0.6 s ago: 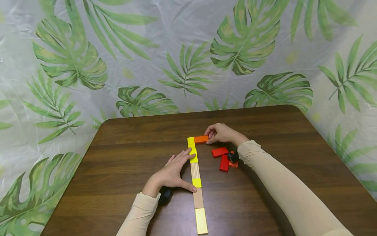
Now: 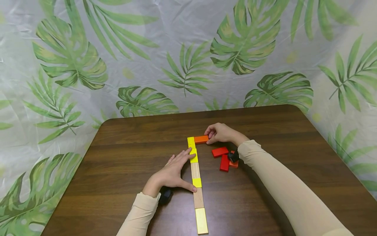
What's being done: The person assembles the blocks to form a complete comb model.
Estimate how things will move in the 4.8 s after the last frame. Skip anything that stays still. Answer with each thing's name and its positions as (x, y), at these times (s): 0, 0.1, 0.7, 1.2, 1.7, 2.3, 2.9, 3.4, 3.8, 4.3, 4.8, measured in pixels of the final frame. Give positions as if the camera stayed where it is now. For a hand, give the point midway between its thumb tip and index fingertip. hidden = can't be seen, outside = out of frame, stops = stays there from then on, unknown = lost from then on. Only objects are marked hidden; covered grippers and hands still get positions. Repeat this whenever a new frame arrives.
right hand: (208, 139) (208, 139) (208, 139) (208, 137) (198, 133) (196, 136) (197, 135) (210, 137) (218, 142) (222, 148) (223, 149)

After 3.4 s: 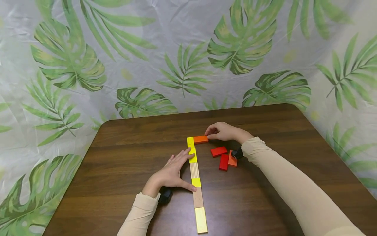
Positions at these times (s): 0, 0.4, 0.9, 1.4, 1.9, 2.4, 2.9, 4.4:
red block: (219, 151) (219, 151) (219, 151) (219, 151) (218, 150) (217, 149) (217, 149) (211, 146)
right hand: (209, 137) (217, 142) (221, 147) (222, 149) (222, 149) (223, 148) (224, 148) (219, 147)

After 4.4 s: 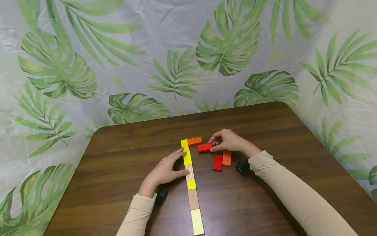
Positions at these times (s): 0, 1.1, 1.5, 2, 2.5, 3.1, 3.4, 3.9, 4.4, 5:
red block: (205, 147) (197, 151) stops
right hand: (212, 147) (205, 151) (204, 151) (204, 151) (204, 151) (207, 150) (210, 151) (215, 151) (218, 153) (219, 154)

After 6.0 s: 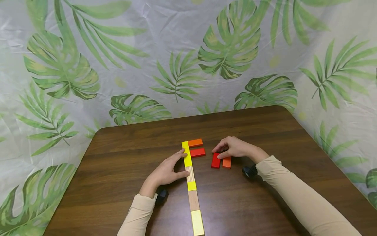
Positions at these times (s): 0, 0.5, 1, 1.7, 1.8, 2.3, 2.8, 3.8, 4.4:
red block: (216, 161) (216, 160) (216, 161) (216, 163) (216, 163) (216, 163) (213, 162) (209, 159) (205, 161)
right hand: (217, 155) (218, 155) (218, 155) (219, 157) (219, 157) (219, 159) (219, 158) (216, 158) (212, 161)

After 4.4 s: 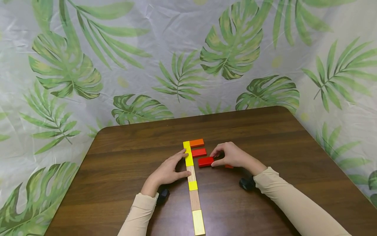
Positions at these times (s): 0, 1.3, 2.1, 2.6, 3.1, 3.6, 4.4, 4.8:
right hand: (213, 161) (209, 163) (209, 163) (211, 162) (218, 157) (229, 152) (232, 156) (234, 157)

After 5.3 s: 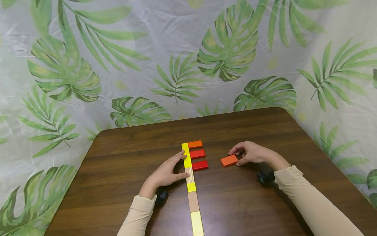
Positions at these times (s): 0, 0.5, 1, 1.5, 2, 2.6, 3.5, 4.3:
light orange block: (229, 161) (228, 159) (226, 159) (221, 164) (216, 168) (208, 170) (204, 173) hidden
right hand: (235, 159) (235, 159) (234, 160) (229, 165) (224, 169) (216, 172) (212, 175) unknown

